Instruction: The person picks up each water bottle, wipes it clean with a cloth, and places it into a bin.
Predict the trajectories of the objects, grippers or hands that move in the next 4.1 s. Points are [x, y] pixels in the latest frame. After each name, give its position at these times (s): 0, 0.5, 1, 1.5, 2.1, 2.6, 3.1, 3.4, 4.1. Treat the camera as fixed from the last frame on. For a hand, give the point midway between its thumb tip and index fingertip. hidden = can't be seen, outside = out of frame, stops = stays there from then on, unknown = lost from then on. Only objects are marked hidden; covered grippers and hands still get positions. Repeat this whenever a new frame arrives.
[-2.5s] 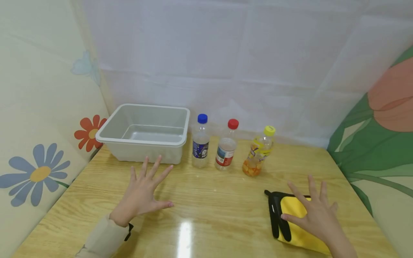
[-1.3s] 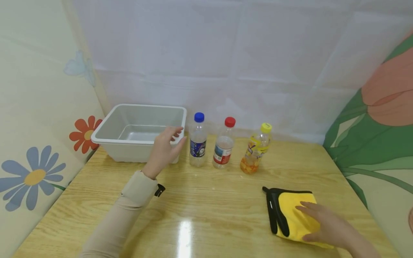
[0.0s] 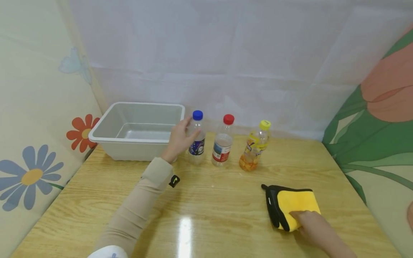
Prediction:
blue-capped clear plastic bottle: [197, 139] [198, 141] [198, 145] [198, 151] [199, 164] [203, 170] [206, 167] stops
yellow cloth with black trim: [292, 209] [292, 202] [291, 208] [291, 213] [290, 213] [288, 218] [284, 207] [277, 186] [261, 167]
left hand: [199, 123] [200, 128] [201, 132] [200, 137] [201, 150] [206, 156] [211, 154] stops
right hand: [299, 225] [305, 213] [291, 224] [292, 215] [287, 218] [286, 222] [286, 204] [285, 187] [268, 171]

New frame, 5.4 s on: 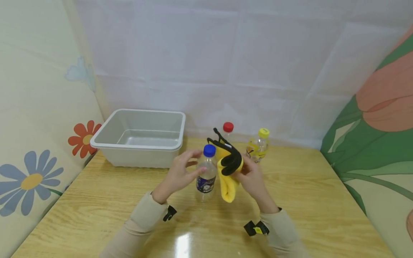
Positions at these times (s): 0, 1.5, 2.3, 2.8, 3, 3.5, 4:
yellow cloth with black trim: [227, 166] [218, 189] [218, 192] [224, 183] [226, 181] [227, 174] [228, 167]
right hand: [232, 164] [221, 185] [224, 189] [231, 183] [233, 181] [236, 176] [238, 170]

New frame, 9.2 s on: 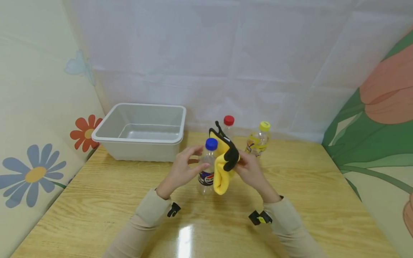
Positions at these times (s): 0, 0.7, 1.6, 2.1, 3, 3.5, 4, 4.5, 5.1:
yellow cloth with black trim: hidden [223, 172] [221, 185] [225, 183] [231, 176] [233, 165] [233, 154] [228, 159] [227, 168]

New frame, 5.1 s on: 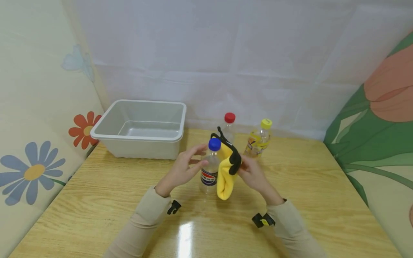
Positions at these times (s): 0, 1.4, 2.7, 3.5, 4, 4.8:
yellow cloth with black trim: [227, 167] [224, 184] [234, 167] [234, 157] [230, 156] [228, 166]
right hand: [236, 166] [229, 176] [244, 166] [248, 160] [241, 153] [237, 164]

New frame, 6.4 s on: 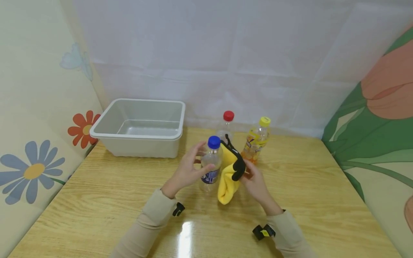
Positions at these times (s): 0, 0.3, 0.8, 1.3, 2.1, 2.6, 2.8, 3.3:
yellow cloth with black trim: [230, 172] [234, 164] [235, 158] [234, 153] [230, 161] [227, 170] [226, 173] [224, 183]
right hand: [241, 169] [246, 164] [246, 159] [246, 154] [241, 161] [236, 167] [236, 169] [233, 173]

